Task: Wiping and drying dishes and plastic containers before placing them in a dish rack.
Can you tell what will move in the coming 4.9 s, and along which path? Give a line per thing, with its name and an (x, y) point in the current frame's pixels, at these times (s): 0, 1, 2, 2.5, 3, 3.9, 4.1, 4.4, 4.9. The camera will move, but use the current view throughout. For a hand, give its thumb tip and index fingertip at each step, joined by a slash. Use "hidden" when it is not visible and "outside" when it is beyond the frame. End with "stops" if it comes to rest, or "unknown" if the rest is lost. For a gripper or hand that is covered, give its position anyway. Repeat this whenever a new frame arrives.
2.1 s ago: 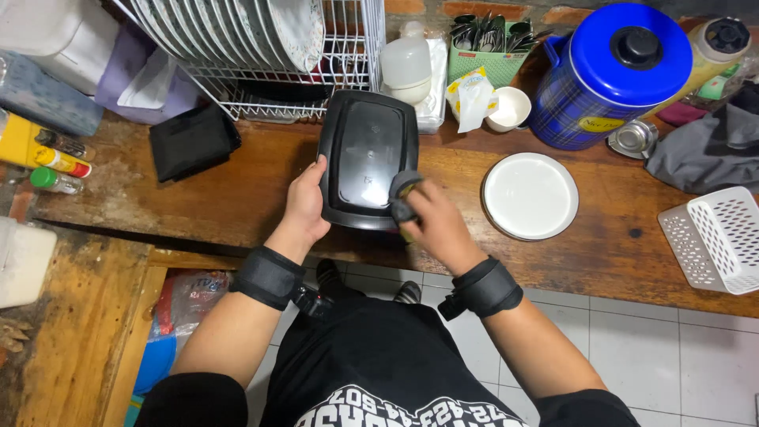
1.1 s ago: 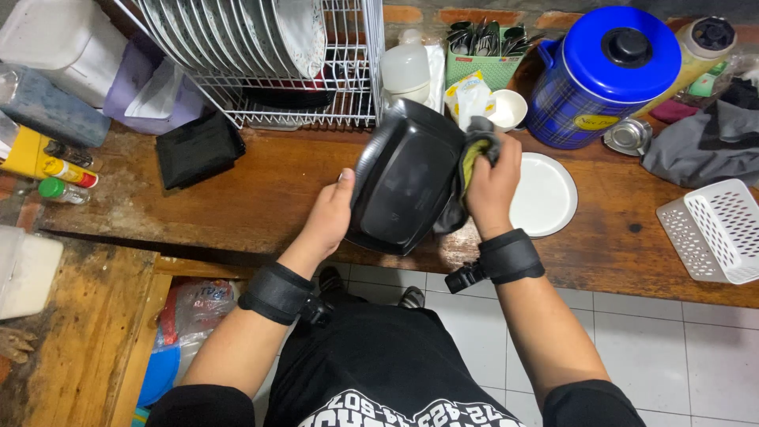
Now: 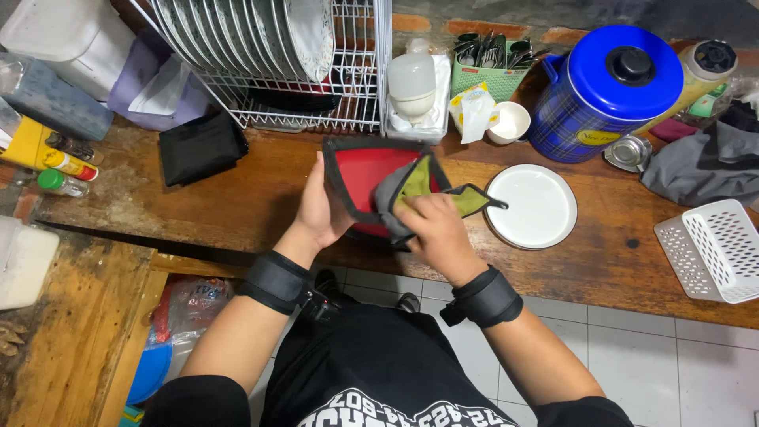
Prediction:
red and black rectangular dish: (377, 184) (400, 204) (380, 195) (378, 183) (337, 174) (286, 99) stops
red and black rectangular dish: hidden hidden hidden hidden (387, 219) (387, 219) (387, 219) (387, 219) (365, 217)
gray and yellow-green cloth: (417, 192) (442, 175) (404, 178) (358, 201) (390, 156) (379, 214) (380, 216) (372, 221) (361, 192)
left hand: (324, 154)/(369, 155) (352, 179)/(384, 180) (320, 164)/(358, 169) (320, 160)/(356, 173) (291, 160)/(310, 160) (233, 92)/(243, 93) (250, 112)/(254, 105) (303, 161)/(309, 165) (330, 200)/(331, 196)
right hand: (413, 233)/(400, 205) (451, 194)/(456, 169) (415, 203)/(407, 176) (373, 224)/(348, 204) (399, 181)/(398, 160) (378, 239)/(377, 210) (378, 239)/(379, 211) (373, 245)/(366, 217) (368, 208)/(358, 186)

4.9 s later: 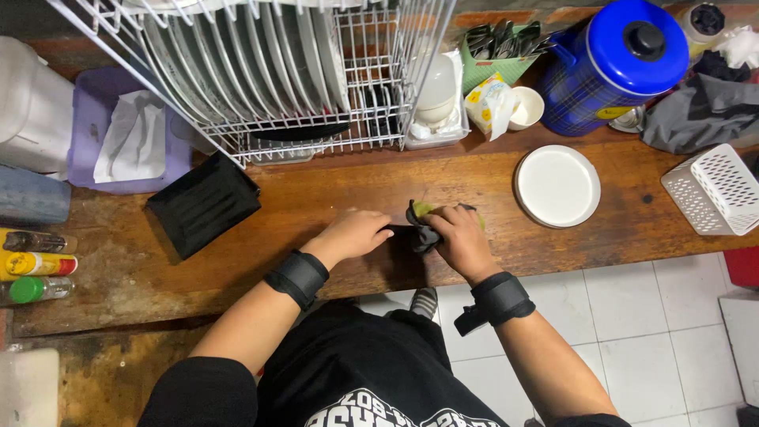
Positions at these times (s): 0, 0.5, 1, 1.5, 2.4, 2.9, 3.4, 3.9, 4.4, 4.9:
red and black rectangular dish: (401, 235) (423, 244) (438, 241) (433, 209) (459, 216) (447, 202) (429, 208) (458, 220) (446, 215) (438, 226)
gray and yellow-green cloth: (427, 223) (463, 216) (477, 207) (496, 200) (534, 185) (528, 190) (517, 191) (478, 209) (471, 242) (438, 250)
left hand: (389, 235)/(385, 230) (436, 214)/(439, 225) (448, 223)/(454, 223) (430, 241)/(438, 229) (473, 241)/(474, 236) (472, 263)/(455, 249) (395, 198)/(409, 195) (428, 204)/(444, 203) (409, 200)/(425, 200) (409, 205)/(416, 209)
right hand: (437, 237)/(424, 218) (468, 245)/(462, 219) (488, 227)/(480, 202) (502, 200)/(493, 187) (534, 190)/(547, 171) (531, 196)/(515, 182) (514, 212)/(520, 181) (488, 234)/(484, 198) (477, 262)/(467, 244) (451, 266)/(430, 255)

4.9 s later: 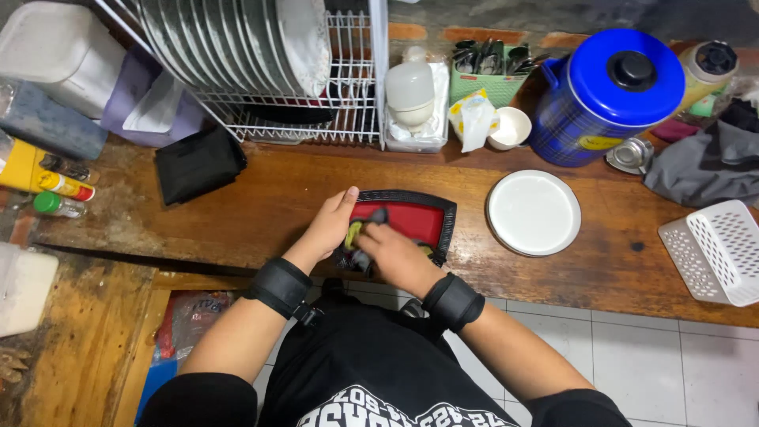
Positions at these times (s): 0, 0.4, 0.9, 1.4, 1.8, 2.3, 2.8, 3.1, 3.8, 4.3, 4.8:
red and black rectangular dish: (400, 227) (328, 207) (283, 138) (272, 112) (269, 116) (276, 115) (277, 107) (279, 104) (294, 110) (295, 111) (305, 125)
gray and yellow-green cloth: (365, 237) (385, 217) (399, 231) stops
left hand: (351, 190)/(366, 198) (292, 191)/(292, 186) (237, 136)/(251, 129) (219, 102)/(245, 98) (246, 115)/(241, 110) (255, 115)/(250, 110) (285, 127)/(285, 117) (305, 117)/(311, 109) (305, 108)/(306, 97) (304, 114)/(302, 98) (269, 104)/(262, 101)
right hand: (376, 257)/(356, 241) (395, 237)/(384, 216) (396, 253)/(401, 222) (395, 247)/(398, 223) (397, 247)/(402, 221) (394, 244)/(399, 223) (396, 249)/(401, 225) (397, 244)/(402, 223) stops

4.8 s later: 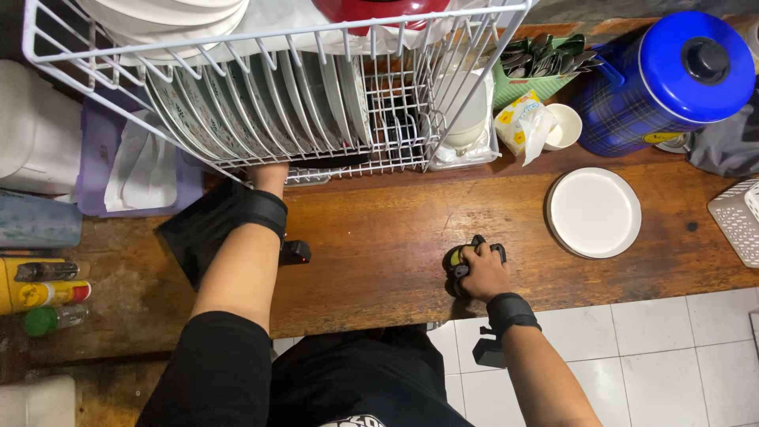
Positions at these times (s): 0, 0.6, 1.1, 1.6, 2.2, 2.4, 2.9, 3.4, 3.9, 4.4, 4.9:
red and black rectangular dish: (323, 160) (322, 163) (320, 162) (321, 161) (306, 162) (306, 162) (294, 166) (290, 168) (290, 165) (297, 158) (297, 158)
left hand: (280, 145)/(269, 142) (277, 144)/(266, 140) (269, 154)/(265, 158) (344, 160)/(327, 170) (371, 145)/(356, 134) (376, 140)/(365, 137) (354, 157)/(351, 141) (354, 137)/(349, 135) (343, 170)/(339, 150) (231, 250)/(222, 234) (187, 274)/(188, 272)

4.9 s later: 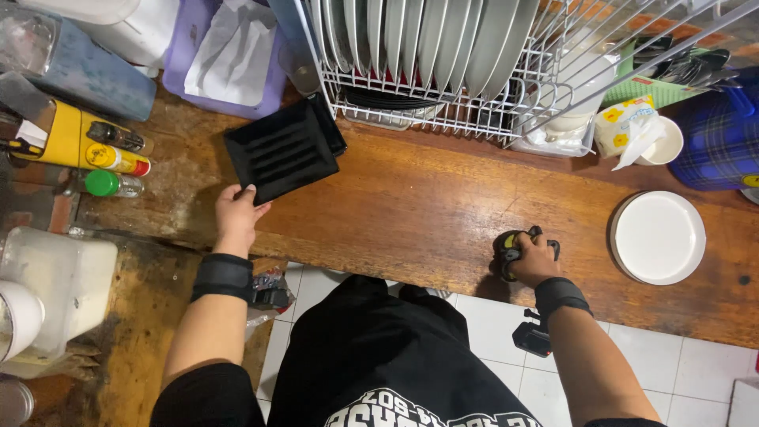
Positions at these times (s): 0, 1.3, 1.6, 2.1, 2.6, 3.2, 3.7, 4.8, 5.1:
gray and yellow-green cloth: (515, 249) (508, 243) (510, 243) (510, 251) (511, 249) (515, 244) (536, 256) (540, 261) (540, 261)
black square plate: (281, 152) (361, 204) (360, 212) stops
stack of black rectangular trays: (328, 125) (328, 125) (328, 125) (291, 145) (301, 158) (378, 223) (495, 209) (486, 137) (489, 130)
left hand: (250, 185)/(249, 184) (318, 220)/(315, 215) (278, 187)/(281, 191) (255, 157)/(256, 162) (271, 171)/(269, 167) (303, 213)/(295, 198) (416, 198)/(415, 185) (474, 133)/(456, 133) (486, 123)/(457, 139)
right hand: (513, 265)/(515, 242) (508, 266)/(508, 240) (508, 263)/(509, 240) (509, 269)/(512, 247) (507, 268)/(510, 248) (514, 269)/(516, 242) (539, 279)/(540, 251) (542, 286)/(543, 260) (541, 286)/(543, 260)

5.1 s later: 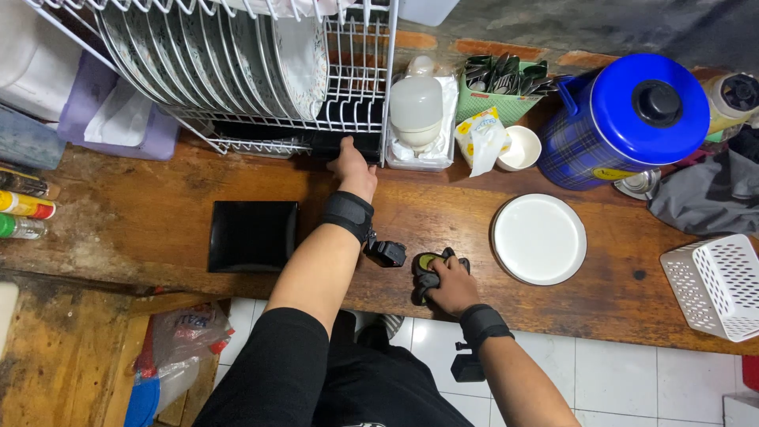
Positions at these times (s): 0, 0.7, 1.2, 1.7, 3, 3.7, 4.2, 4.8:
gray and yellow-green cloth: (432, 269) (431, 269) (429, 269) (430, 271) (418, 290) stops
black square plate: (254, 236) (254, 236) (252, 234) (250, 241) (302, 235) (359, 156) (336, 112) (323, 58)
left hand: (348, 137)/(336, 156) (346, 164)/(349, 174) (237, 252)/(219, 241) (248, 292)/(252, 265) (252, 256)/(260, 243) (246, 98)/(235, 56) (242, 33)/outside (241, 24)/outside
right hand: (429, 293)/(431, 267) (429, 292)/(432, 264) (428, 293)/(430, 266) (428, 296)/(431, 267) (413, 279)/(417, 243) (350, 219)/(349, 207) (314, 161)/(321, 157) (293, 89)/(308, 90)

